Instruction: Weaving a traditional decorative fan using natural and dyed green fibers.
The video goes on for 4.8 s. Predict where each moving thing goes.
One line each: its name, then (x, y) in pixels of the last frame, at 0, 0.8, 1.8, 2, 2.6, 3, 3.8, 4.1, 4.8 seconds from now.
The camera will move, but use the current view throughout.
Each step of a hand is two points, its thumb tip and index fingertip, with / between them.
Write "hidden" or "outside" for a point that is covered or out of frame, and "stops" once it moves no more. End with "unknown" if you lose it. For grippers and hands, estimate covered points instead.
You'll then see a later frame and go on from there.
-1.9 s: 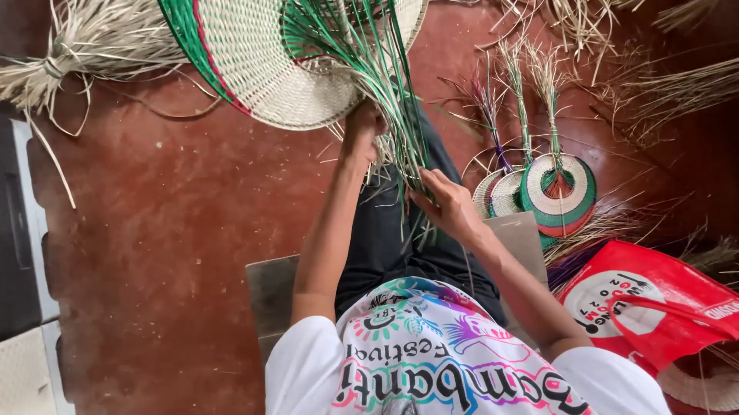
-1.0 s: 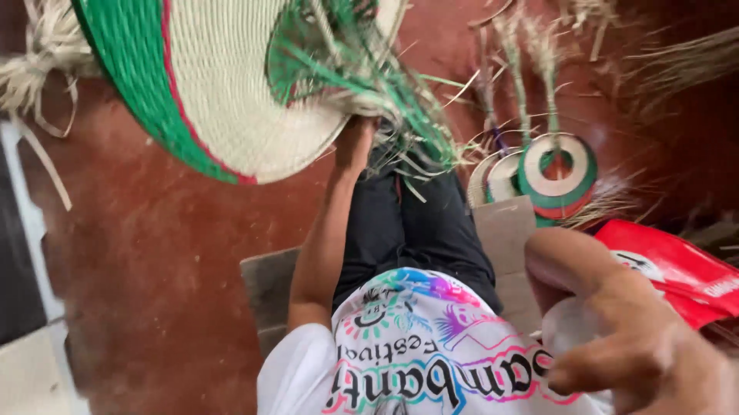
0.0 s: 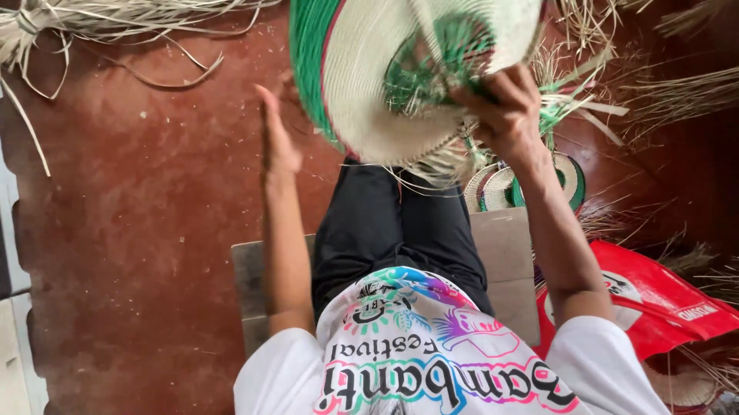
green and cream woven fan with loose fibers: (398, 69) (388, 119) (398, 138) (398, 141) (392, 136) (398, 138) (397, 139) (394, 145) (387, 137)
left hand: (260, 89)/(294, 72) (346, 145)/(350, 152) (359, 134)/(356, 150) (356, 140)/(352, 157) (352, 133)/(352, 146) (363, 131)/(363, 138) (359, 138)/(359, 146) (354, 140)/(355, 147) (338, 135)/(342, 145)
right hand: (465, 99)/(450, 89) (510, 104)/(510, 79) (426, 132)/(426, 130) (476, 121)/(471, 118) (564, 122)/(589, 94) (426, 131)/(420, 126) (422, 130)/(424, 126) (491, 131)/(488, 133) (499, 131)/(492, 117)

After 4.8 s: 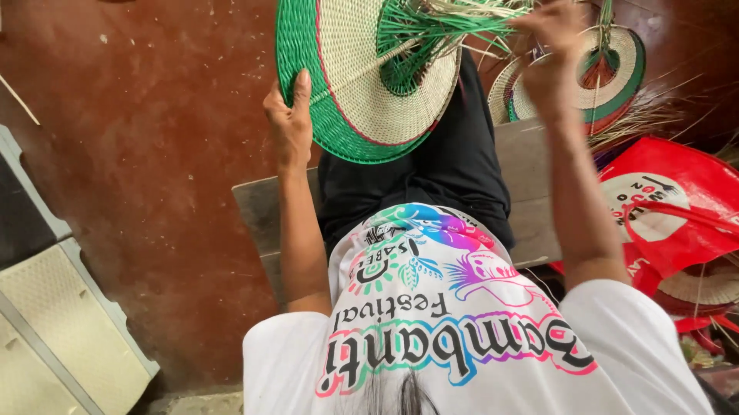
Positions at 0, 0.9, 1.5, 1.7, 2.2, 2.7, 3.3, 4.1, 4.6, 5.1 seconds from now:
green and cream woven fan with loose fibers: (369, 67) (365, 83) (371, 79) (370, 79) (372, 80) (377, 81) (380, 76) stops
left hand: (303, 75)/(313, 87) (319, 106)/(312, 90) (306, 83)/(310, 89) (305, 86)/(310, 90) (316, 90)/(316, 88) (321, 94)/(320, 88) (326, 93)/(322, 85) (326, 96)/(329, 87) stops
right hand: (520, 38)/(510, 19) (384, 58)/(386, 59) (552, 28)/(550, 29) (642, 28)/(633, 38) (427, 54)/(408, 52) (420, 53)/(421, 56) (471, 53)/(464, 50) (476, 44)/(468, 47) (477, 45)/(474, 38) (402, 54)/(407, 54)

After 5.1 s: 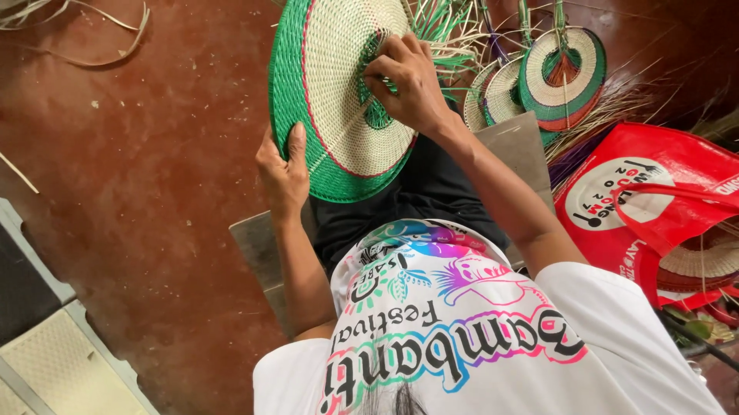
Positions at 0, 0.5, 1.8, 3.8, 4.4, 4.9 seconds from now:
green and cream woven fan with loose fibers: (350, 101) (355, 104) (353, 83) (348, 106) (344, 113) (347, 114)
left hand: (299, 128)/(299, 118) (301, 131)/(301, 121) (327, 148)/(327, 150) (282, 49)/(276, 7) (322, 101)/(304, 22) (321, 95)/(307, 30)
right hand: (365, 78)/(369, 78) (535, 54)/(532, 61) (365, 59)/(369, 47) (444, 42)/(434, 48) (347, 92)/(348, 89) (352, 94)/(355, 92)

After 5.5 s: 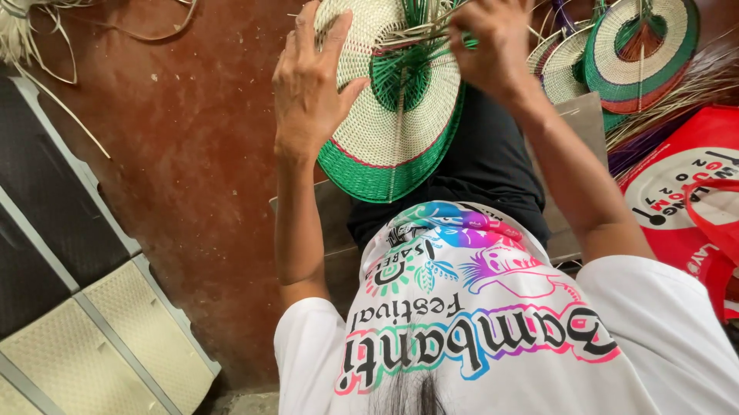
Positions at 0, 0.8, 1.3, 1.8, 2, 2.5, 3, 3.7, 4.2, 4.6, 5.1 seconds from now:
left hand: (360, 81)/(346, 14) (365, 81)/(356, 13) (359, 75)/(354, 14) (355, 75)/(352, 15) (357, 72)/(352, 13) (361, 73)/(355, 16) (363, 75)/(359, 16) (362, 75)/(361, 18) (359, 78)/(357, 24) (365, 82)/(364, 24) (367, 84)/(365, 28)
right hand: (459, 31)/(455, 30) (397, 78)/(393, 70) (427, 64)/(420, 66) (546, 13)/(551, 6) (453, 56)/(443, 49) (399, 86)/(399, 77) (397, 82)/(397, 76) (407, 80)/(401, 78) (562, 45)/(563, 52) (415, 78)/(405, 71) (398, 84)/(397, 80)

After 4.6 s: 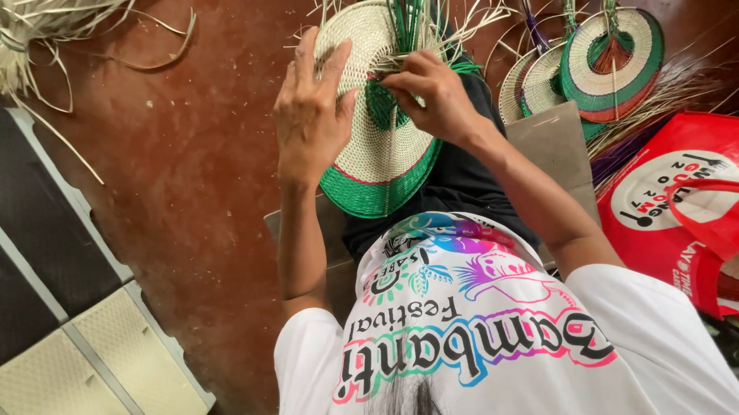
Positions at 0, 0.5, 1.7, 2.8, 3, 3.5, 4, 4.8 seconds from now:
green and cream woven fan with loose fibers: (379, 113) (377, 115) (378, 115) (376, 117) (373, 117) (376, 130) (370, 102) (367, 102)
left hand: (350, 94)/(346, 41) (352, 97)/(348, 44) (346, 96)/(345, 48) (341, 94)/(339, 54) (339, 95)/(338, 55) (333, 70)/(324, 56) (323, 57)/(320, 31) (312, 62)/(310, 41)
right hand: (398, 89)/(388, 83) (382, 96)/(381, 92) (393, 93)/(392, 90) (474, 89)/(474, 93) (519, 91)/(519, 97) (401, 99)/(396, 94) (392, 84)/(390, 84) (495, 65)/(493, 67)

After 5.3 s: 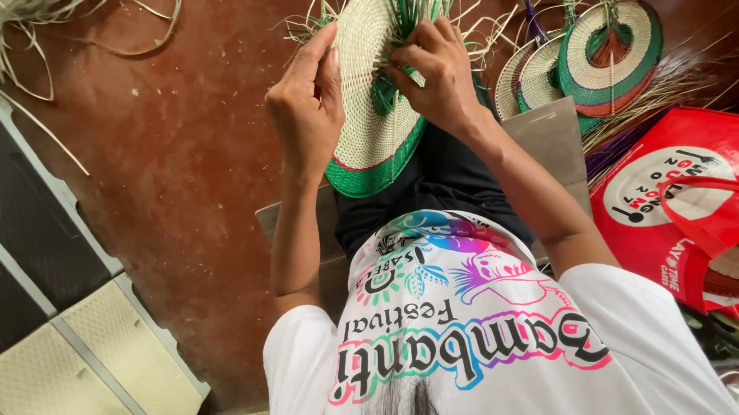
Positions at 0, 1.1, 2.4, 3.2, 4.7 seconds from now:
right hand: (389, 70)/(392, 62) (399, 70)/(396, 71) (397, 75)/(399, 71) (478, 73)/(480, 68) (473, 83)/(468, 85)

